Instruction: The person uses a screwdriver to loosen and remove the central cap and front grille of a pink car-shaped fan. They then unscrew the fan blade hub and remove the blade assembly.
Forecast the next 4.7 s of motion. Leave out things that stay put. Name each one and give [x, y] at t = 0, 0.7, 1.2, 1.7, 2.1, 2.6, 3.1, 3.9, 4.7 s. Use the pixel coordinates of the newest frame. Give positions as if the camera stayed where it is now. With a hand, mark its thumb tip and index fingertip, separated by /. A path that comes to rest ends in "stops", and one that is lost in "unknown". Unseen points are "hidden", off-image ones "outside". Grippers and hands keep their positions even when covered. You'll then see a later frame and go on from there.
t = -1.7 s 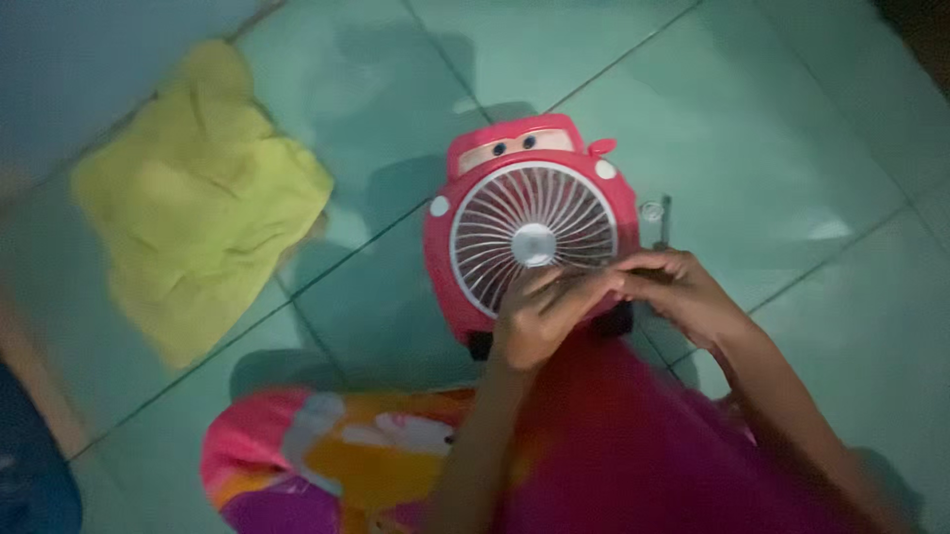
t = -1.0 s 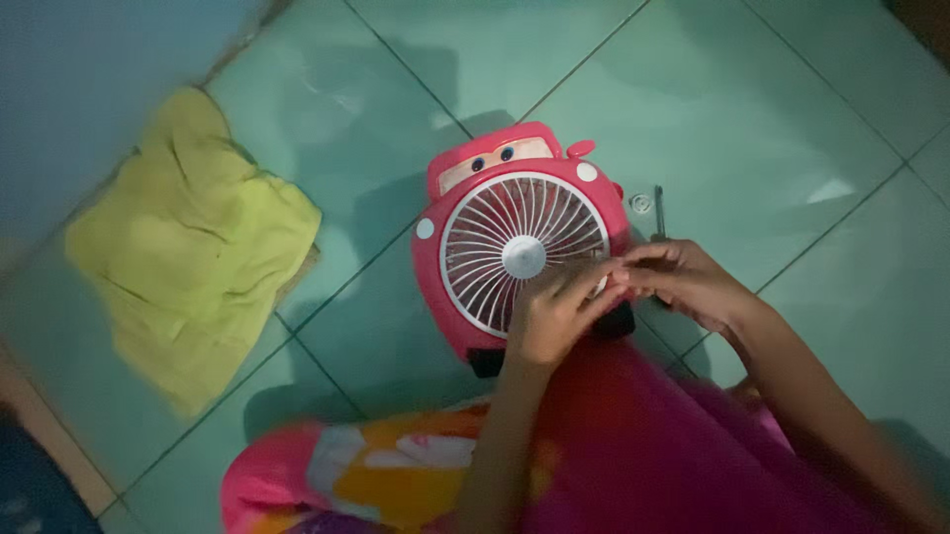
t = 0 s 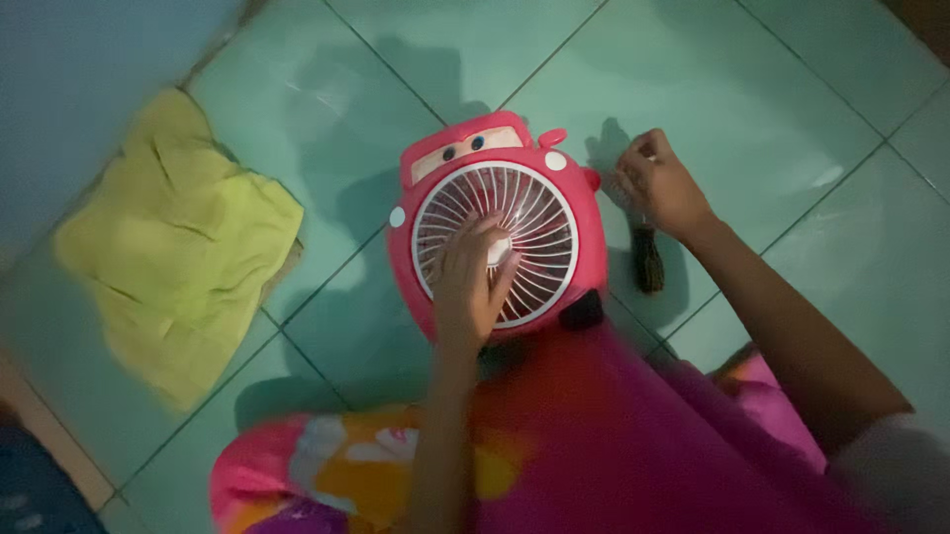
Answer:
pink car-shaped fan: [496, 233] [501, 232] [493, 232] [485, 230] [484, 230] [485, 228] [473, 236] stops
left hand: [516, 255]/[502, 233] [522, 257]/[491, 239] [516, 255]/[488, 224] [513, 254]/[490, 234] [513, 253]/[487, 226] [501, 257]/[461, 218] [530, 271]/[463, 211] [524, 277]/[463, 211] [523, 278]/[466, 210]
right hand: [617, 177]/[621, 168] [603, 187]/[610, 173] [628, 179]/[630, 164] [616, 173]/[625, 168] [616, 176]/[624, 170] [588, 175]/[605, 158] [512, 259]/[504, 224] [513, 256]/[508, 229] [517, 266]/[497, 228]

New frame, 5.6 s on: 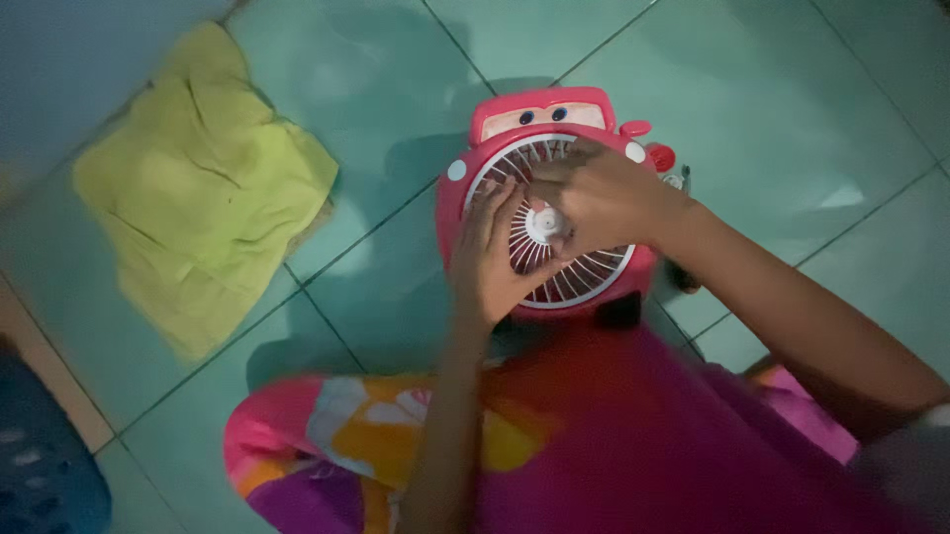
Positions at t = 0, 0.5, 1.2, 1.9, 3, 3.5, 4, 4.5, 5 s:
white round fan grille: [548, 221] [552, 219] [563, 219] [565, 220] [547, 216] [548, 220] [550, 226] [550, 231] [697, 118]
small white center cap: [548, 223] [654, 186] hidden hidden [695, 155] stops
left hand: [565, 260]/[518, 184] [570, 261]/[532, 189] [569, 261]/[528, 189] [573, 262]/[532, 190] [574, 267]/[533, 194] [573, 259]/[532, 188] [569, 260]/[531, 187] [507, 244]/[462, 181] [511, 233]/[461, 184]
right hand: [561, 247]/[545, 204] [645, 205]/[640, 179] [743, 192]/[736, 176] [734, 164]/[730, 162] [724, 229]/[736, 240] [630, 224]/[634, 199] [639, 228]/[631, 215] [639, 242]/[632, 224] [725, 211]/[738, 213]

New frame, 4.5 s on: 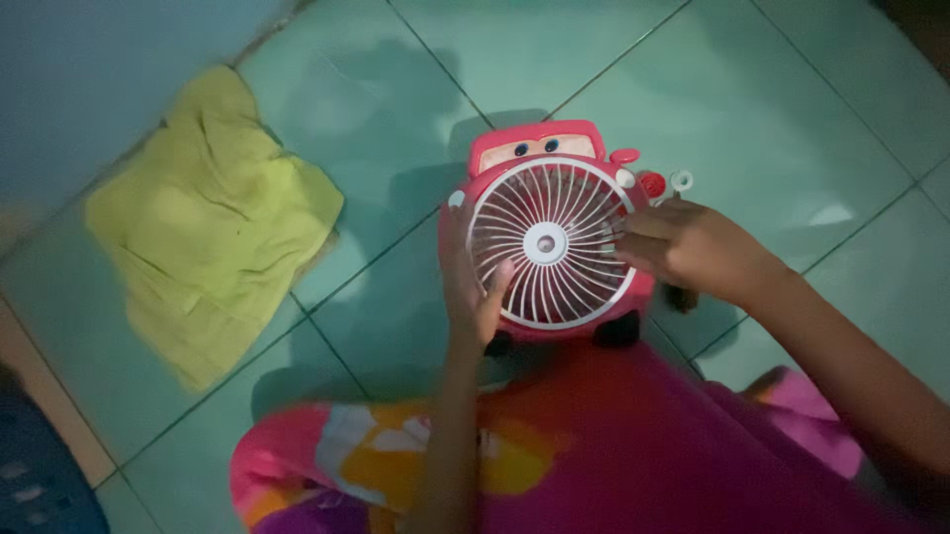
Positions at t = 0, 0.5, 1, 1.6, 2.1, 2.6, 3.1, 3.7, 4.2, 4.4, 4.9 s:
white round fan grille: [548, 243] [675, 143] [820, 188] [793, 196] [790, 192] [761, 191] [749, 193] stops
black and orange screwdriver: [681, 294] [681, 294] [681, 294] [681, 294] [681, 294] [681, 294] [688, 255] [732, 220] [535, 213] [479, 224] [456, 230]
left hand: [507, 262]/[464, 205] [511, 253]/[463, 208] [549, 266]/[531, 223] [543, 261]/[524, 223] [546, 262]/[527, 222] [545, 261]/[527, 221] [545, 261]/[522, 216] [518, 250]/[436, 218] [469, 250]/[440, 221] [464, 236]/[456, 208] [465, 250]/[442, 221]
right hand: [632, 260]/[625, 243] [711, 230]/[724, 231] [814, 244]/[828, 258] [770, 249]/[783, 254] [767, 244]/[777, 256] [737, 251]/[750, 242] [663, 271]/[690, 267] [760, 218]/[767, 213] [629, 204]/[654, 190] [599, 215]/[621, 193] [579, 238]/[591, 207]

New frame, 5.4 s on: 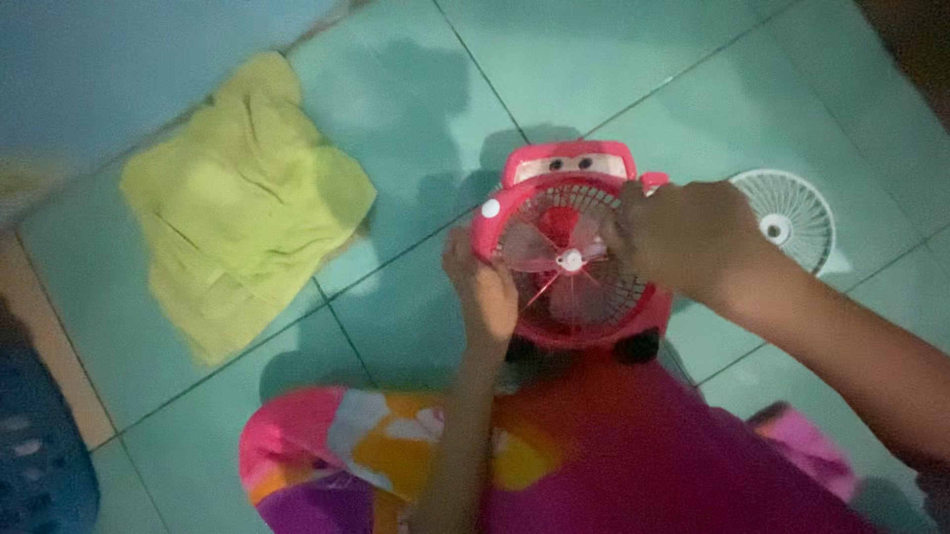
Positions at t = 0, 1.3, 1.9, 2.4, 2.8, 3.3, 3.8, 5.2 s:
black and orange screwdriver: [620, 234] [594, 229] [602, 225] [598, 224] [599, 220] [602, 225] [604, 230] [610, 238]
right hand: [601, 228]/[645, 207] [582, 259]/[571, 220] [599, 253]/[596, 180] [602, 216]/[615, 181] [611, 254]/[595, 204] [572, 233]/[594, 211] [605, 224]/[645, 183] [593, 257]/[604, 181]

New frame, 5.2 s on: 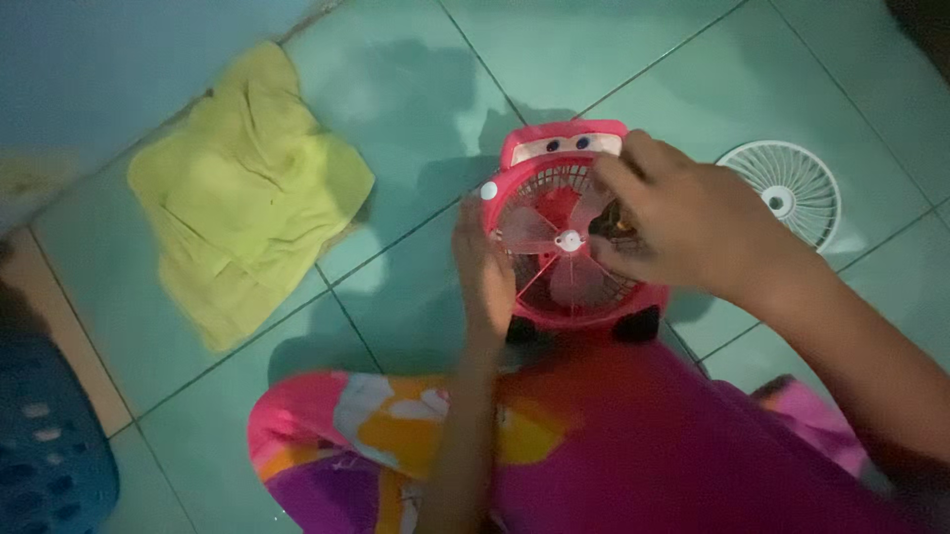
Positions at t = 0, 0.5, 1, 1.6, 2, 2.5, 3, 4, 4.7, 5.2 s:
black and orange screwdriver: [612, 223] [613, 215] [621, 211] [619, 230] [619, 226] [645, 221] [629, 210] [613, 220] [611, 217] [618, 210]
right hand: [591, 239]/[602, 163] [593, 233]/[607, 191] [615, 231]/[637, 187] [609, 235]/[611, 236] [626, 243]/[633, 208] [634, 234]/[634, 217] [647, 223]/[637, 211] [605, 238]/[598, 169] [607, 213]/[641, 167] [608, 237]/[615, 186]

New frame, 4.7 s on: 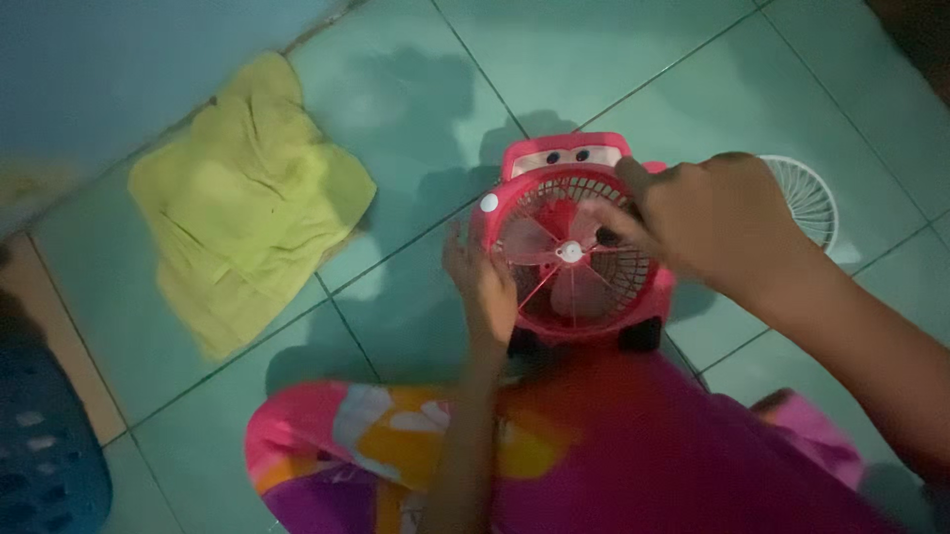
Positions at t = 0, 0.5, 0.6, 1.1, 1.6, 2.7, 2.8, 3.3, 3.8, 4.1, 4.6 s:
black and orange screwdriver: [610, 233] [618, 226] [609, 230] [628, 224] [647, 224] [622, 242] [622, 242] [635, 231] [608, 225] [624, 233] [632, 236]
left hand: [497, 253]/[472, 219] [494, 249]/[480, 213] [497, 246]/[475, 212] [495, 250]/[474, 219] [495, 253]/[476, 219] [605, 270]/[576, 230] [589, 264]/[560, 223] [574, 269]/[565, 243] [628, 260]/[603, 185] [630, 255]/[611, 221] [579, 275]/[523, 224]
right hand: [606, 229]/[640, 184] [607, 253]/[614, 203] [607, 218]/[622, 185] [621, 254]/[631, 195] [640, 246]/[650, 192] [590, 248]/[602, 247] [596, 245]/[603, 234] [638, 232]/[628, 236] [624, 231]/[621, 190] [644, 222]/[639, 229] [630, 245]/[655, 211]

